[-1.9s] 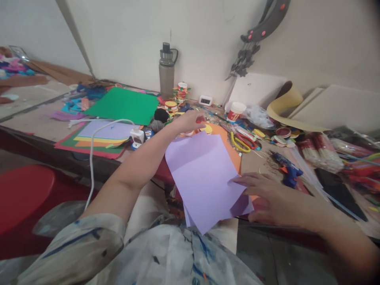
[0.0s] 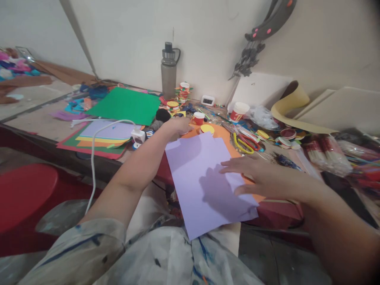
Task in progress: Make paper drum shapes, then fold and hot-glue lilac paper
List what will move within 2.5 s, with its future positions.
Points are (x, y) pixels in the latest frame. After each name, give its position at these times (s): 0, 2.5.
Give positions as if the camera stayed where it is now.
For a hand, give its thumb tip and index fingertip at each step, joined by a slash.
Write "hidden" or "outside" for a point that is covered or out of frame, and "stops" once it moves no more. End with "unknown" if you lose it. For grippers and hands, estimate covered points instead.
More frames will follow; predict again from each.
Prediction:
left hand: (193, 130)/(191, 125) (204, 118)/(203, 122)
right hand: (230, 194)/(218, 175) (205, 151)/(201, 136)

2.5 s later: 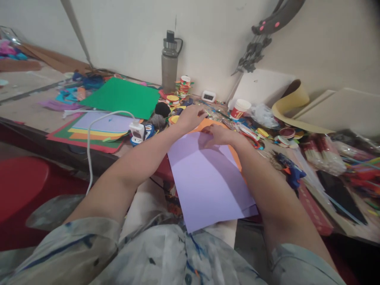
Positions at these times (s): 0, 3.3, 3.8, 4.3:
lilac paper sheet: (209, 180) (232, 132) (235, 129) (237, 131)
left hand: (204, 114)/(204, 118) (209, 107)/(207, 105) (212, 94)/(211, 107) (211, 120)/(207, 115)

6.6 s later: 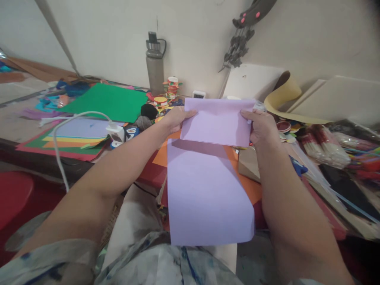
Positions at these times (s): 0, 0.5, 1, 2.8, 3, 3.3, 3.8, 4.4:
lilac paper sheet: (217, 122) (219, 118) (219, 115) (210, 126) (212, 123) stops
left hand: (201, 111)/(197, 111) (201, 109)/(200, 108) (199, 106)/(200, 106) (211, 99)/(202, 110) (200, 92)/(197, 98) (201, 97)/(196, 102) (196, 104)/(193, 105) (197, 105)/(193, 105)

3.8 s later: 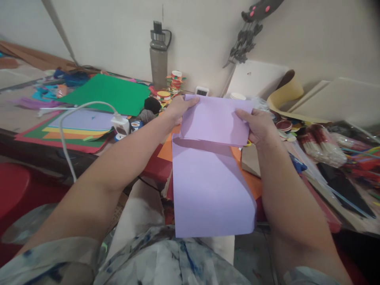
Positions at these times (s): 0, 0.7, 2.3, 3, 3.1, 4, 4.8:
lilac paper sheet: (216, 120) (216, 120) (211, 133) (211, 132) (210, 132) (219, 99) (229, 90)
left hand: (201, 99)/(197, 100) (202, 100)/(198, 100) (204, 118)/(198, 122) (219, 112)/(219, 121) (220, 111)/(218, 120) (201, 92)/(197, 101) (213, 106)/(205, 112)

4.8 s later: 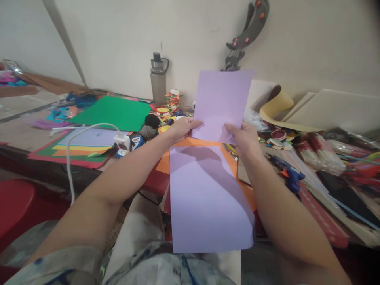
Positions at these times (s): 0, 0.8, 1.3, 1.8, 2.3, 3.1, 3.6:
lilac paper sheet: (221, 106) (227, 102) (229, 97) (225, 103) (219, 121) (203, 169) (200, 180)
left hand: (208, 120)/(201, 127) (209, 123)/(203, 127) (207, 116)/(201, 124) (204, 114)/(198, 126) (203, 114)/(201, 123) (205, 145)/(197, 148) (204, 162)/(196, 159)
right hand: (224, 124)/(226, 123) (228, 121)/(231, 123) (231, 113)/(230, 114) (221, 124)/(224, 123) (220, 124)/(224, 124) (229, 112)/(223, 133) (200, 155)/(210, 158)

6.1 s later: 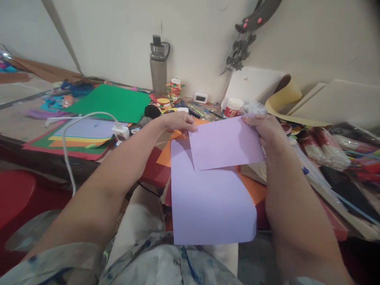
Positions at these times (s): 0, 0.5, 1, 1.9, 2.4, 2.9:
lilac paper sheet: (226, 143) (229, 145) (221, 115) (200, 108) (201, 94) (209, 166)
lilac paper sheet: (210, 199) (210, 199) (210, 199) (199, 185) (241, 142) (284, 98)
left hand: (199, 134)/(194, 133) (200, 130)/(191, 135) (204, 113)/(200, 117) (192, 91)/(192, 98) (184, 91)/(185, 88) (201, 149)/(201, 146)

